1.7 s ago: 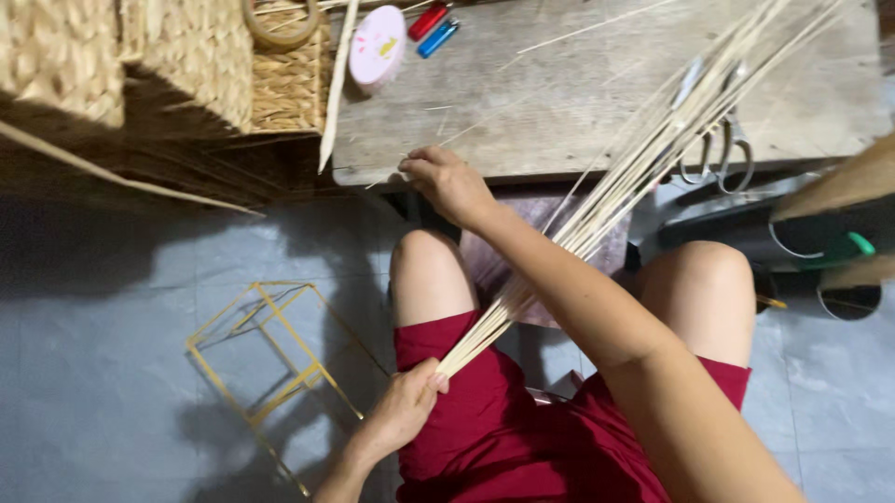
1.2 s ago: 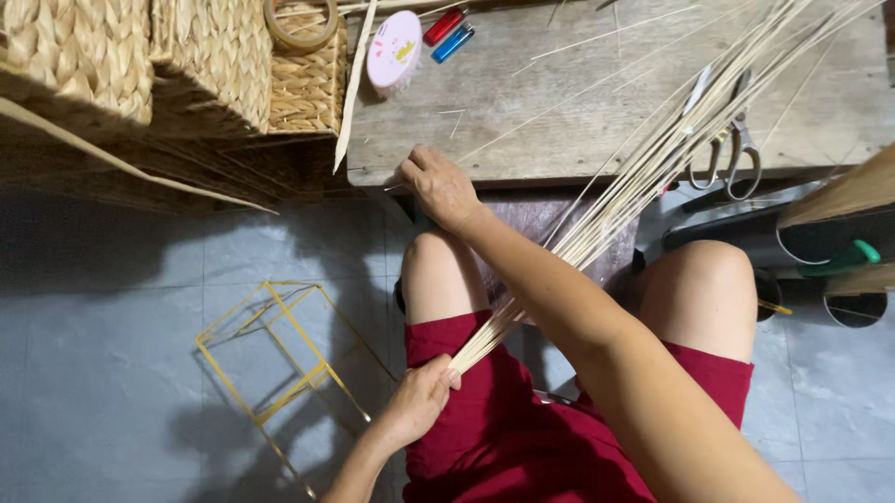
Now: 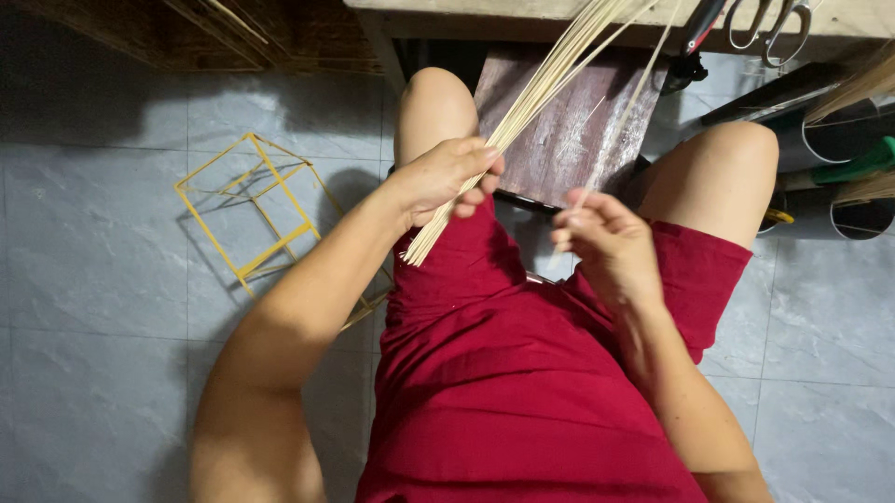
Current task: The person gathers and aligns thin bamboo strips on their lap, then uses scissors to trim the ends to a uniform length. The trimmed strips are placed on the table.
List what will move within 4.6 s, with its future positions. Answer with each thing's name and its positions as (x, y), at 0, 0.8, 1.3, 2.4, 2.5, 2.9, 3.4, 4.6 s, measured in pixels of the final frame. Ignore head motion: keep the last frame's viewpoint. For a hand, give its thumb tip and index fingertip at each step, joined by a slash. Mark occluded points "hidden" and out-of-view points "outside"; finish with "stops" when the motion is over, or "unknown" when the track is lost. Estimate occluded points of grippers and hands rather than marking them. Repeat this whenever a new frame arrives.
long bundle of thin bamboo strips: (559, 63) (557, 98) (554, 106) (583, 79) (575, 83) (548, 110) (530, 126) (509, 145)
left hand: (494, 156)/(494, 174) (527, 145)/(529, 166) (527, 144)/(528, 165) (406, 261)/(404, 275) (397, 275)/(394, 286) (371, 309)/(372, 316) (357, 332)/(363, 328) (352, 340)/(352, 326)
right hand: (574, 215)/(572, 192) (485, 224)/(486, 232) (480, 225)/(479, 230) (516, 134)/(491, 125) (521, 129)/(496, 119) (544, 127)/(512, 114) (565, 117)/(529, 101) (556, 104)/(509, 88)

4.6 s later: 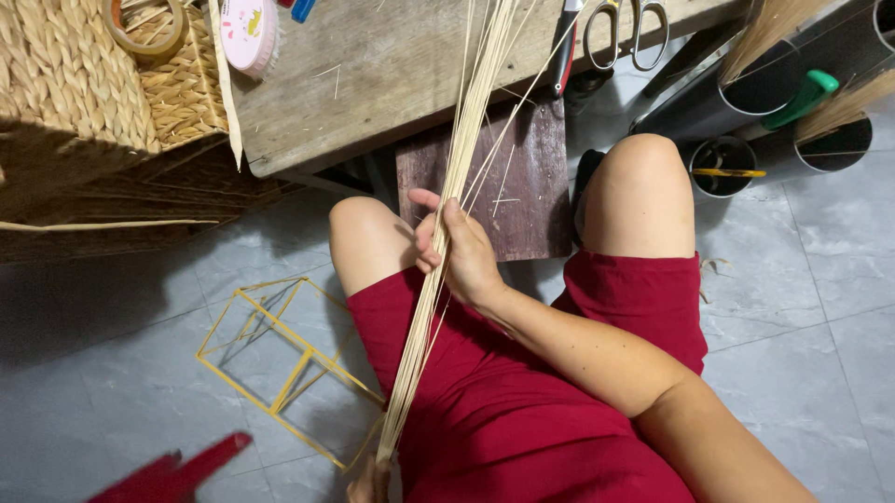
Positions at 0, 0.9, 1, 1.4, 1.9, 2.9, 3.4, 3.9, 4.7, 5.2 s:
long bundle of thin bamboo strips: (447, 224) (440, 229) (446, 222) (451, 213) (447, 212) (412, 215) (406, 220) (400, 226) (388, 230) (388, 232)
metal scissors: (625, 17) (625, 17) (625, 17) (625, 17) (625, 17) outside (633, 10) (513, 107) (487, 100) (473, 101)
left hand: (383, 446)/(380, 430) (453, 173)/(476, 170) (467, 158)/(491, 165) (473, 135)/(487, 155) (469, 132)/(483, 152) (433, 104)/(455, 115) (428, 103)/(449, 112) (427, 105)/(446, 119) (422, 113)/(440, 120) (422, 114)/(441, 120)
right hand: (456, 198)/(414, 193) (444, 217)/(416, 236) (449, 214)/(417, 234) (454, 204)/(424, 226) (452, 201)/(421, 225) (615, 46)/outside (635, 62)/outside (507, 131)/(496, 111) (484, 129)/(468, 109) (474, 132)/(460, 110)

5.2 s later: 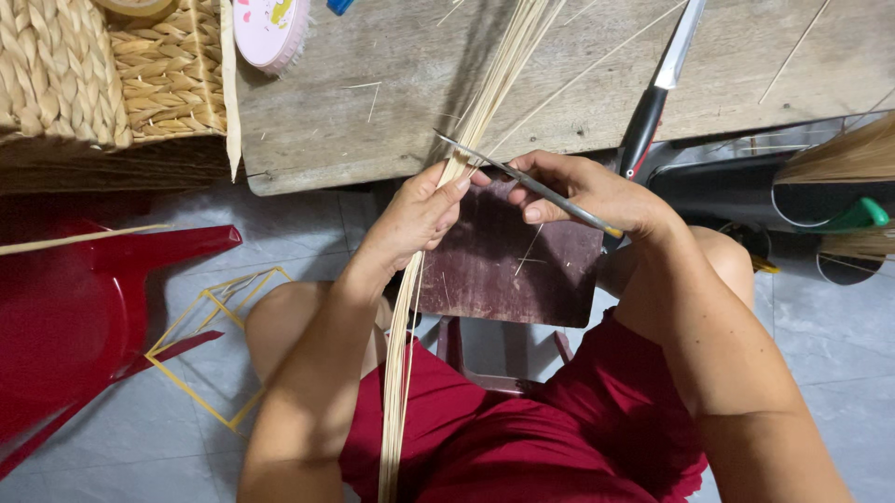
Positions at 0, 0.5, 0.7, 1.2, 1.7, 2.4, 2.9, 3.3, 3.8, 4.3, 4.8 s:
long bundle of thin bamboo strips: (404, 305) (402, 303) (402, 303) (405, 303) (405, 304) (399, 320) (395, 318) (392, 319) (392, 322) (390, 328) (393, 350)
metal scissors: (529, 182) (524, 180) (523, 180) (518, 179) (518, 179) (509, 188) (509, 191) (509, 195) (508, 196) (521, 194) (753, 142)
left hand: (465, 178)/(484, 186) (464, 179)/(481, 189) (462, 179)/(481, 190) (454, 164)/(476, 188) (458, 174)/(468, 180) (458, 180)/(467, 191) (459, 177)/(474, 198) (456, 177)/(473, 203) (458, 176)/(474, 209) (448, 172)/(462, 207) (432, 183)/(451, 197)
right hand: (525, 220)/(506, 176) (515, 209)/(502, 186) (510, 212)/(502, 191) (506, 210)/(508, 198) (499, 204)/(503, 194) (491, 213)/(502, 204) (493, 218)/(508, 206) (493, 220)/(510, 212) (488, 220)/(502, 208) (506, 229)/(512, 199) (711, 133)/(714, 134)

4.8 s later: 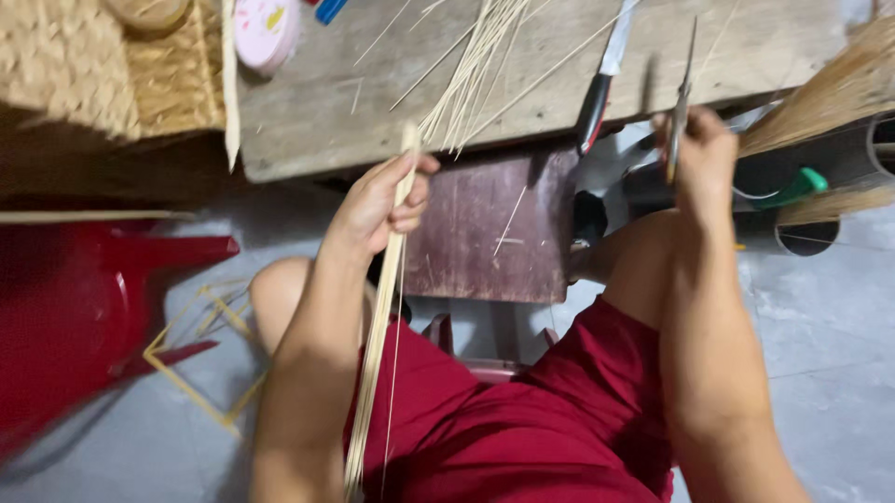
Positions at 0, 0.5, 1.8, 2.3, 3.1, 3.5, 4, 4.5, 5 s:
long bundle of thin bamboo strips: (379, 314) (395, 321) (429, 308) (427, 311) (421, 317) (420, 313) (416, 316) (421, 307) (428, 313)
metal scissors: (681, 105) (669, 58) (678, 56) stops
left hand: (409, 159)/(427, 173) (449, 173)/(465, 177) (438, 294)/(461, 291) (432, 286)/(456, 272) (436, 290)/(453, 281) (436, 289)/(449, 276) (437, 289)/(448, 276) (441, 292)/(454, 279) (441, 289)/(456, 273)
right hand: (651, 107)/(656, 110) (656, 67)/(685, 38) (449, 252)/(434, 234) (472, 221)/(466, 217) (492, 216)/(493, 211) (508, 206)/(497, 213) (518, 199)/(509, 201) (518, 208)/(504, 182) (503, 213)/(490, 205)

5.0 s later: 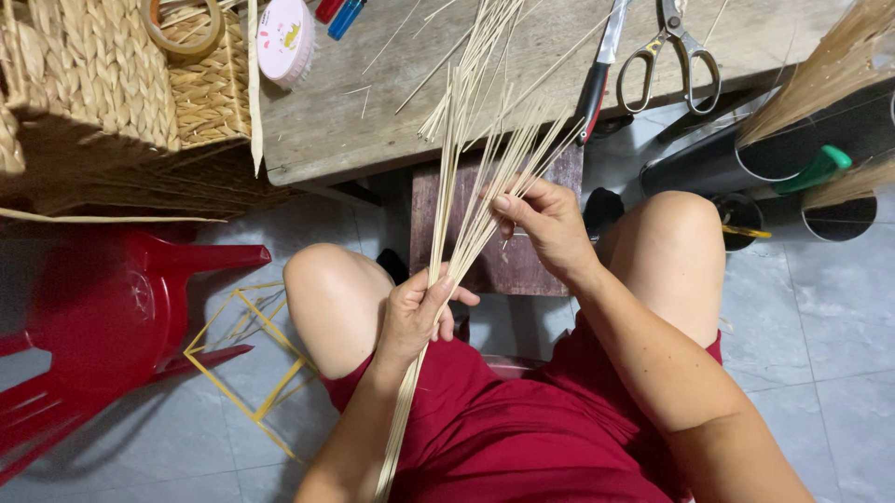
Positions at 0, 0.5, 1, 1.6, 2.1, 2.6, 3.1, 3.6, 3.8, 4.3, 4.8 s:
left hand: (446, 277)/(462, 263) (451, 283)/(462, 269) (451, 279)/(463, 264) (447, 277)/(464, 268) (450, 277)/(465, 270) (463, 282)/(481, 278) (457, 276)/(476, 257) (462, 284)/(477, 268) (457, 279)/(469, 270) (452, 277)/(460, 272) (450, 276)/(458, 273)
right hand: (502, 201)/(490, 194) (511, 198)/(503, 196) (514, 194)/(509, 199) (518, 193)/(513, 185) (520, 189)/(516, 191) (503, 200)/(500, 197) (512, 193)/(501, 198) (515, 195)/(511, 195) (519, 193)/(512, 186) (532, 185)/(520, 166) (544, 176)/(529, 166)

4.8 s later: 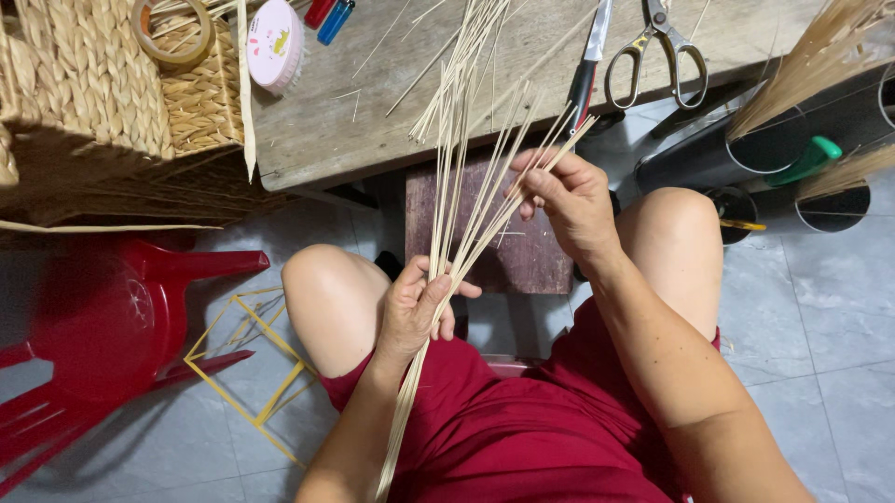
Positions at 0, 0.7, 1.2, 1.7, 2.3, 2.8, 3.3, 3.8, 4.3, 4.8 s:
long bundle of thin bamboo strips: (436, 300) (452, 290) (511, 230) (707, 155) (749, 26) outside outside (740, 5) outside outside
bunch of shorter bamboo offcuts: (466, 59) (466, 59) (466, 59) (466, 59) outside outside outside (444, 15) (421, 79) (403, 48)
left hand: (444, 275)/(453, 272) (458, 282)/(478, 281) (461, 331)/(469, 345) (518, 309)/(515, 324) (498, 119)/(472, 73) (485, 43)/(452, 21) (512, 36)/(472, 37) (432, 139)/(448, 160) (487, 192)/(504, 189) (488, 209)/(499, 193)
right hand: (535, 173)/(520, 164) (468, 220)/(451, 238) (540, 197)/(509, 197) (829, 44)/(744, 117) (615, 112)/(601, 158) (634, 85)/(608, 136) (640, 86)/(615, 136) (623, 101)/(604, 150) (532, 163)/(528, 194) (490, 178)/(490, 209)

